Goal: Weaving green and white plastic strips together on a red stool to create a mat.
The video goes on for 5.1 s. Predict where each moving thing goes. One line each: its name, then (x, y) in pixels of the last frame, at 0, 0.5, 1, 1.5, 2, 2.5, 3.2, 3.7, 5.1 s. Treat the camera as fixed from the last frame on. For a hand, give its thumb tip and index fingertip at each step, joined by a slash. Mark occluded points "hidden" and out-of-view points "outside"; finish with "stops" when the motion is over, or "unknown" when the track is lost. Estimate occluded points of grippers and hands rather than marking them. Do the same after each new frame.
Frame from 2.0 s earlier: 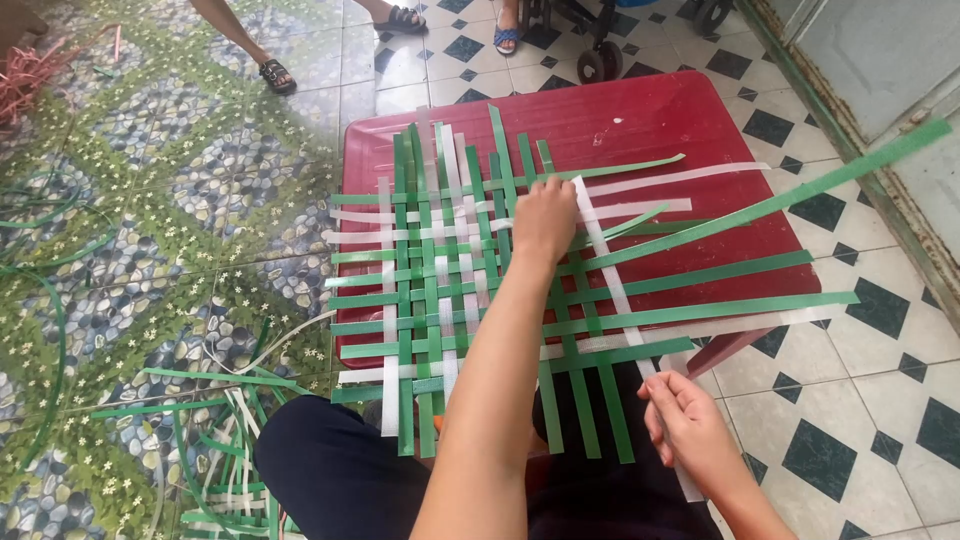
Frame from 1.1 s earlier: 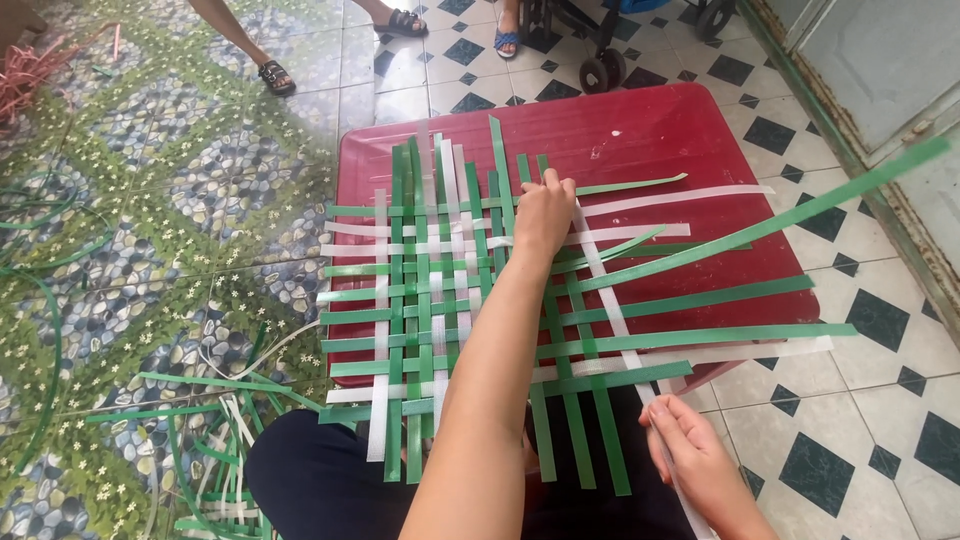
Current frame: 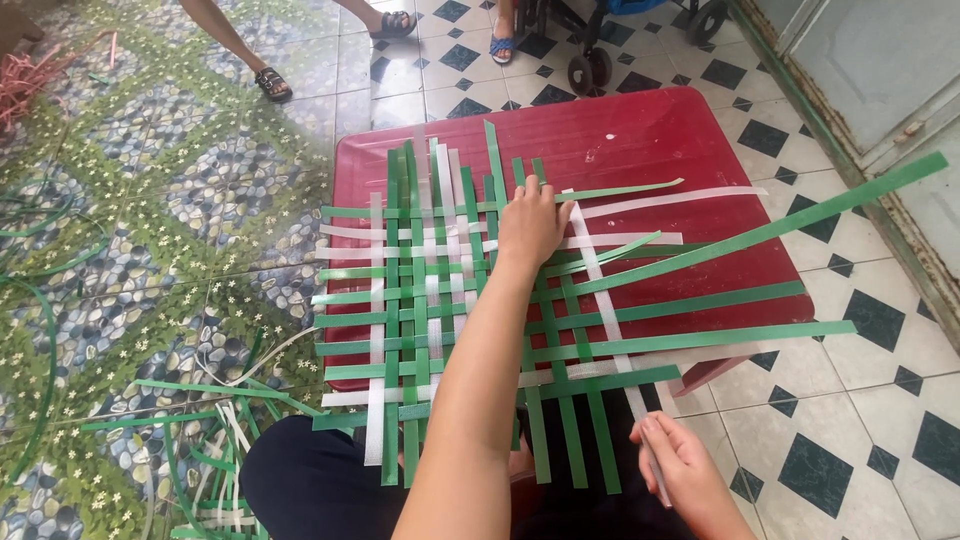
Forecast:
green and white woven mat: (458, 305) (455, 303) (456, 298) (457, 298) (457, 296) (455, 300) (454, 291) (446, 286) (443, 290)
white plastic strip: (619, 348) (603, 320) (595, 306) (591, 304) (588, 302) (586, 308) (570, 278) (568, 285) (571, 287)
left hand: (573, 201)/(548, 197) (581, 213)/(548, 206) (584, 213)/(549, 201) (575, 214)/(549, 202) (575, 212)/(549, 195) (550, 218)/(545, 188) (532, 313)/(509, 276) (531, 313)/(512, 277) (529, 310)/(516, 288)
right hand: (647, 420)/(633, 448) (622, 397)/(607, 416) (617, 398)/(615, 431) (617, 413)/(623, 449) (611, 407)/(608, 444) (606, 409)/(601, 437) (602, 351)/(592, 374) (594, 370)/(586, 386) (570, 326)/(567, 306)

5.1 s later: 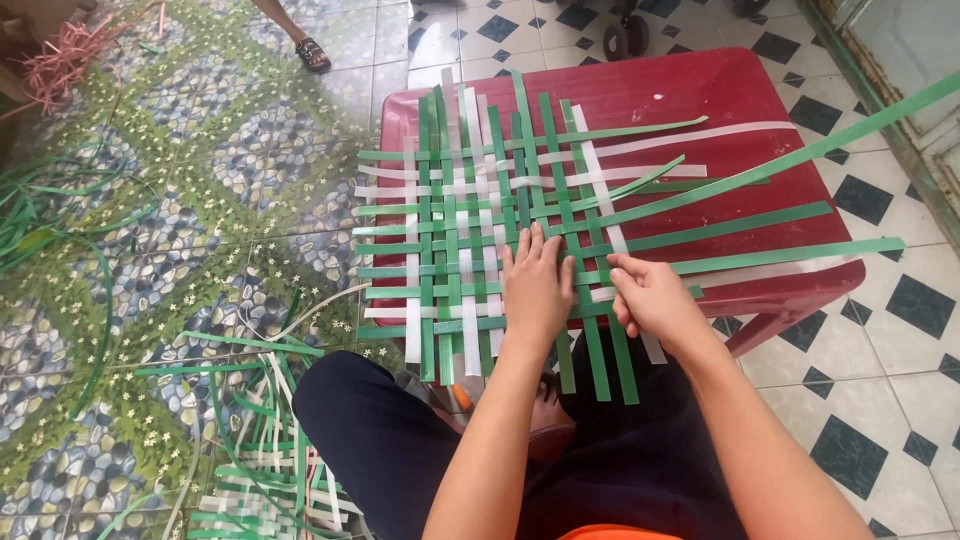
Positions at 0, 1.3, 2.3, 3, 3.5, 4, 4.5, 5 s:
left hand: (573, 258)/(560, 239) (576, 246)/(556, 232) (609, 235)/(564, 232) (602, 231)/(575, 238) (595, 233)/(565, 236) (618, 264)/(563, 244) stops
right hand: (615, 272)/(611, 256) (610, 243)/(604, 231) (624, 234)/(627, 237) (617, 237)/(622, 250) (619, 240)/(622, 249) (636, 272)/(641, 274) (630, 268)/(631, 270) (633, 273)/(629, 267)

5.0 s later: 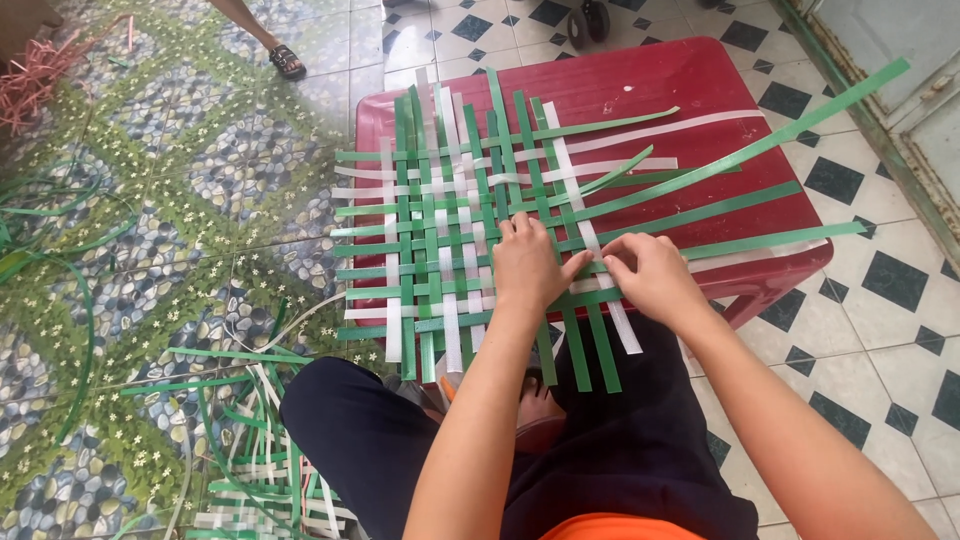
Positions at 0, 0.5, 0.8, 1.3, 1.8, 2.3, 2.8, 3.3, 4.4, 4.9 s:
white plastic strip: (585, 228) (586, 227) (585, 226) (593, 230) (598, 227) (601, 227) (604, 217) (595, 206) stops
left hand: (588, 257)/(532, 232) (579, 282)/(536, 227) (579, 278)/(536, 229) (579, 270)/(541, 229) (581, 269)/(543, 228) (582, 268)/(543, 229) (607, 254)/(588, 217) (608, 254)/(591, 216) (491, 337)/(489, 286) (493, 295)/(491, 271)
right hand: (608, 262)/(604, 256) (622, 331)/(613, 360) (618, 322)/(612, 356) (615, 331)/(616, 374) (618, 325)/(619, 369) (623, 327)/(628, 364) (649, 272)/(647, 283) (775, 248)/(782, 245) (569, 316)/(560, 284) (558, 277)/(554, 260)

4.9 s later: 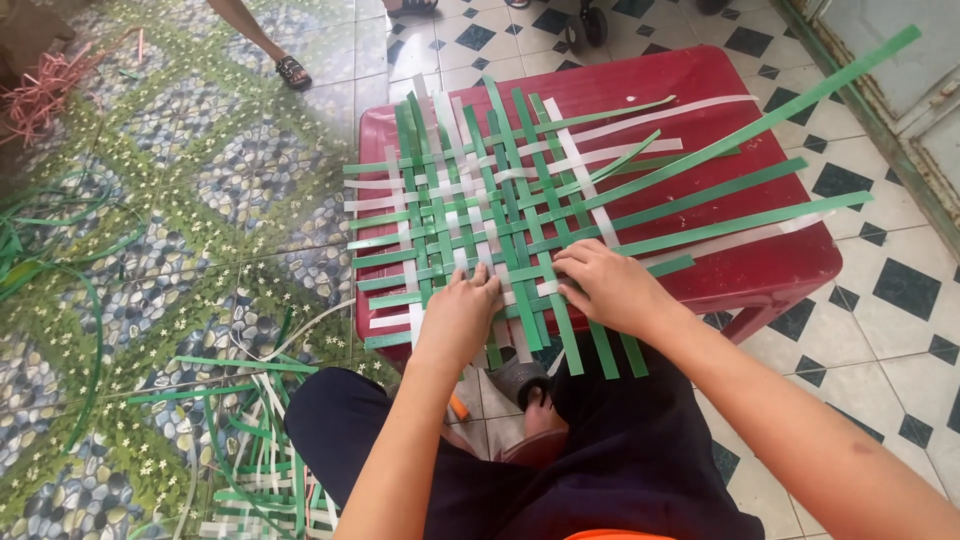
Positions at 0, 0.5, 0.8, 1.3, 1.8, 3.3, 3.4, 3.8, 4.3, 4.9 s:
left hand: (497, 307)/(495, 282) (497, 305)/(492, 298) (494, 306)/(491, 305) (490, 308)/(489, 307) (522, 326)/(524, 276) (534, 328)/(522, 286) (533, 329)/(522, 285) (536, 329)/(511, 273) (498, 314)/(499, 284) (515, 324)/(504, 275)
right hand: (563, 289)/(559, 271) (566, 289)/(571, 285) (567, 285)/(573, 284) (566, 285)/(567, 280) (531, 333)/(548, 335) (554, 339)/(551, 359) (555, 339)/(551, 359) (553, 338)/(549, 361) (584, 332)/(568, 340) (536, 399)/(535, 335)

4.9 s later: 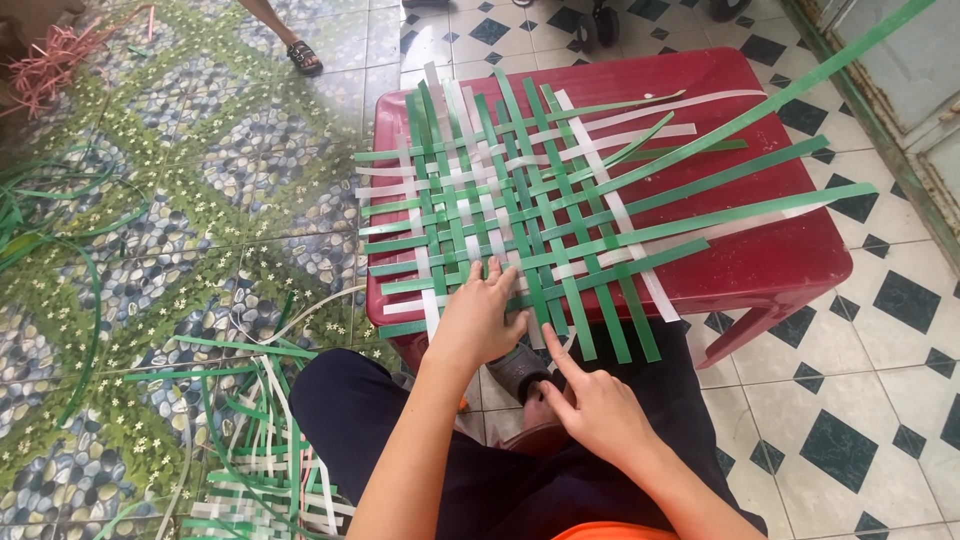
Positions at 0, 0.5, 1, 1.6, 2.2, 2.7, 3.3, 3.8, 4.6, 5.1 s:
left hand: (526, 313)/(516, 263) (536, 324)/(515, 276) (546, 330)/(515, 270) (566, 315)/(528, 261) (583, 297)/(588, 273) (577, 299)/(589, 286) (579, 306)/(599, 283) (607, 298)/(596, 263) (609, 305)/(596, 265) (544, 310)/(577, 266)
right hand: (543, 388)/(546, 324) (529, 406)/(545, 329) (548, 408)/(546, 345) (593, 359)/(582, 381) (677, 305)/(662, 309) (653, 318)/(644, 325) (652, 319)/(642, 324) (686, 257)/(691, 283) (695, 255)/(694, 262) (696, 253)/(696, 262)

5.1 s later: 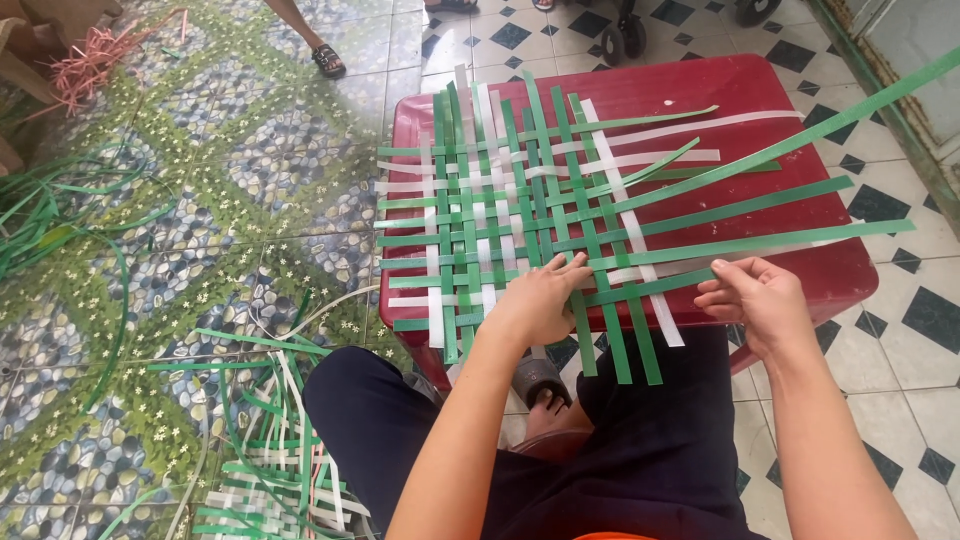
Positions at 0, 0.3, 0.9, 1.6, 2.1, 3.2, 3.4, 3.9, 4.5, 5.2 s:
left hand: (556, 315)/(590, 272) (549, 314)/(593, 272) (542, 309)/(585, 278) (595, 277)/(558, 222) (595, 278)/(566, 235) (584, 254)/(537, 219) (586, 253)/(536, 221) (589, 256)/(539, 225) (540, 256)/(481, 213) (546, 254)/(498, 229)
right hand: (713, 263)/(713, 272) (715, 265)/(711, 272) (715, 267)/(712, 276) (603, 249)/(597, 220) (602, 252)/(594, 225) (586, 238)/(574, 210) (588, 237)/(574, 215) (589, 237)/(577, 223) (576, 233)/(576, 225) (578, 229)/(574, 222)

